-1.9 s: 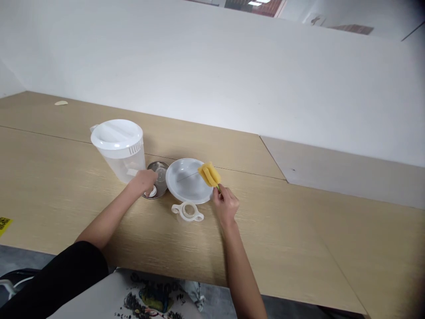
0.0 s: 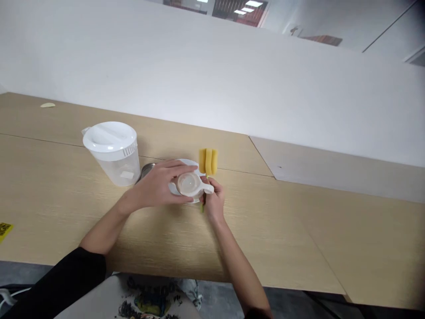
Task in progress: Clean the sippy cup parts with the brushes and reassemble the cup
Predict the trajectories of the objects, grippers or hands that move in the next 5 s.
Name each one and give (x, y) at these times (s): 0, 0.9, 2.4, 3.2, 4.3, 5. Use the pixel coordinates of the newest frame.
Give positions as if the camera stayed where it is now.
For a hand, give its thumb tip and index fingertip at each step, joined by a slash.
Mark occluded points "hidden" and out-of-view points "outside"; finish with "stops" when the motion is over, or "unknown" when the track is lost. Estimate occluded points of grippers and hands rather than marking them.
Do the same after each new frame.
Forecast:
yellow sponge brush with green handle: (207, 173) (216, 141) (193, 163) (191, 161) (226, 164) (205, 165)
sippy cup body with two white handles: (189, 184) (173, 154) (174, 161) (168, 157) (181, 166) (196, 217)
left hand: (194, 200)/(199, 171) (182, 163)/(173, 139) (177, 168)/(180, 150) (173, 166)/(172, 145) (186, 176)/(181, 146) (193, 225)/(206, 204)
right hand: (204, 177)/(201, 185) (218, 160)/(208, 155) (215, 170)/(208, 168) (216, 168)/(210, 170) (243, 163)/(238, 166) (213, 196)/(213, 195)

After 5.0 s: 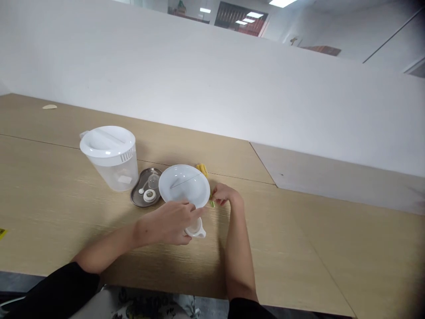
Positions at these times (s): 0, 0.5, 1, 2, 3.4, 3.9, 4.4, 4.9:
sippy cup body with two white handles: (194, 228) (191, 232) (190, 228) (182, 228) stops
thin wire straw brush: (188, 180) (188, 180) (188, 181) (181, 183) (213, 185) (208, 187) (203, 182) (200, 182)
clear silicone spout with straw: (145, 184) (145, 184) (145, 184) hidden (184, 172) (186, 174) (190, 180) (190, 179)
left hand: (191, 235)/(205, 213) (185, 238)/(188, 225) (186, 235)/(188, 221) (150, 179)/(153, 181) (178, 172)/(183, 169) (183, 175)/(185, 173) (187, 179)/(192, 180) (187, 179)/(194, 179)
right hand: (213, 202)/(213, 202) (207, 172)/(205, 167) (203, 175)/(202, 174) (185, 171)/(181, 181) (240, 190)/(222, 193) (227, 195)/(214, 197) (211, 181)/(202, 187) (203, 173)/(196, 183)

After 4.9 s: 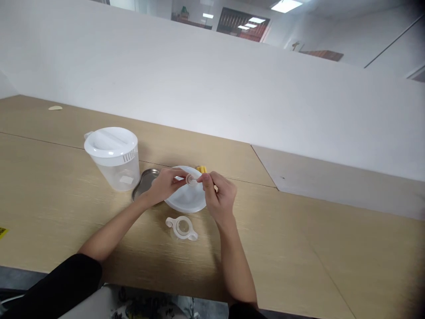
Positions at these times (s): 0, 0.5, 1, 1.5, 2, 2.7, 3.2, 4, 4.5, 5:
thin wire straw brush: (199, 181) (208, 177) (261, 180) (200, 178) (197, 190) hidden hidden hidden hidden hidden
clear silicone spout with straw: (191, 180) (193, 178) (188, 181) (181, 193) (189, 178) (197, 203) (191, 216) (183, 224) stops
white screw collar ring: (150, 195) (150, 195) (150, 195) (150, 195) hidden hidden hidden (178, 193) (194, 196) (210, 191)
left hand: (188, 180)/(194, 180) (193, 179)/(196, 179) (183, 179)/(186, 179) (177, 193)/(181, 195) (183, 177)/(186, 176) (193, 207)/(192, 207) (169, 195)/(170, 198) (171, 196)/(174, 199) (185, 196)/(191, 197) (179, 227)/(194, 186)
right hand: (204, 174)/(196, 184) (215, 171)/(206, 180) (303, 172)/(278, 184) (212, 171)/(212, 181) (210, 178)/(211, 185) (192, 210)/(190, 197) (185, 218)/(194, 216) (167, 203)/(175, 179) (183, 198)/(185, 177) (200, 189)/(201, 196)

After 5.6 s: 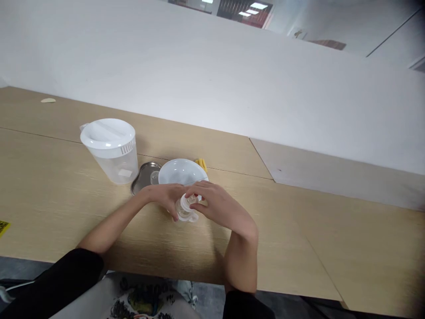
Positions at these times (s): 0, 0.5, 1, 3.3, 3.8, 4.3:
left hand: (179, 220)/(197, 199) (175, 216)/(188, 203) unknown
right hand: (192, 201)/(186, 201) (191, 205)/(182, 205) (180, 198)/(185, 202) (180, 211)/(185, 206) (191, 213)/(179, 210) (185, 210)/(181, 201)

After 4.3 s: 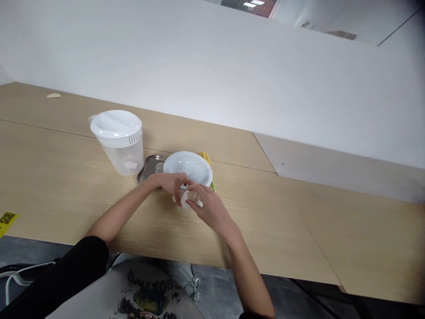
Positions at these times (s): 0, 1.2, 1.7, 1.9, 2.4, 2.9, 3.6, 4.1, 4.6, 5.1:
sippy cup body with two white handles: (187, 202) (190, 203) (191, 207) (191, 207) (188, 206) (187, 205) (193, 208) stops
white screw collar ring: (189, 197) (193, 201) stops
clear plastic dome cap: (159, 167) (159, 167) (159, 167) (159, 167) (159, 167) (159, 164) (194, 200) stops
left hand: (180, 203)/(190, 194) (185, 210)/(194, 198) (182, 210)/(192, 201) (183, 210)/(193, 200) (162, 167)/(164, 157) (159, 170)/(159, 161) (191, 207)/(200, 193) stops
right hand: (189, 200)/(185, 191) (188, 203)/(202, 191) (186, 203)/(197, 197) (186, 204)/(197, 197) (183, 205)/(197, 198) (180, 202)/(196, 196) (188, 209)/(200, 197) (188, 207)/(199, 194) (188, 207)/(199, 197) (187, 209)/(197, 199)

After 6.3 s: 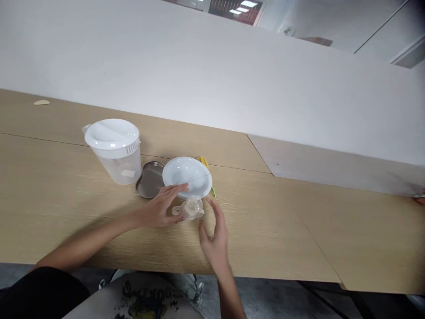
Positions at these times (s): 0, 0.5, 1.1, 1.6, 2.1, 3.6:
sippy cup body with two white handles: (190, 212) (184, 217) (181, 220) (180, 219) (181, 218) (187, 217)
clear plastic dome cap: (192, 206) (190, 212) (185, 215) (184, 214) (185, 214) (193, 185)
left hand: (185, 218)/(190, 187) (189, 231)/(188, 204) stops
right hand: (201, 217)/(209, 200) (184, 217)/(188, 206) (184, 222)/(188, 213) (184, 221)/(187, 213) (185, 224)/(181, 207) (190, 185)/(189, 185)

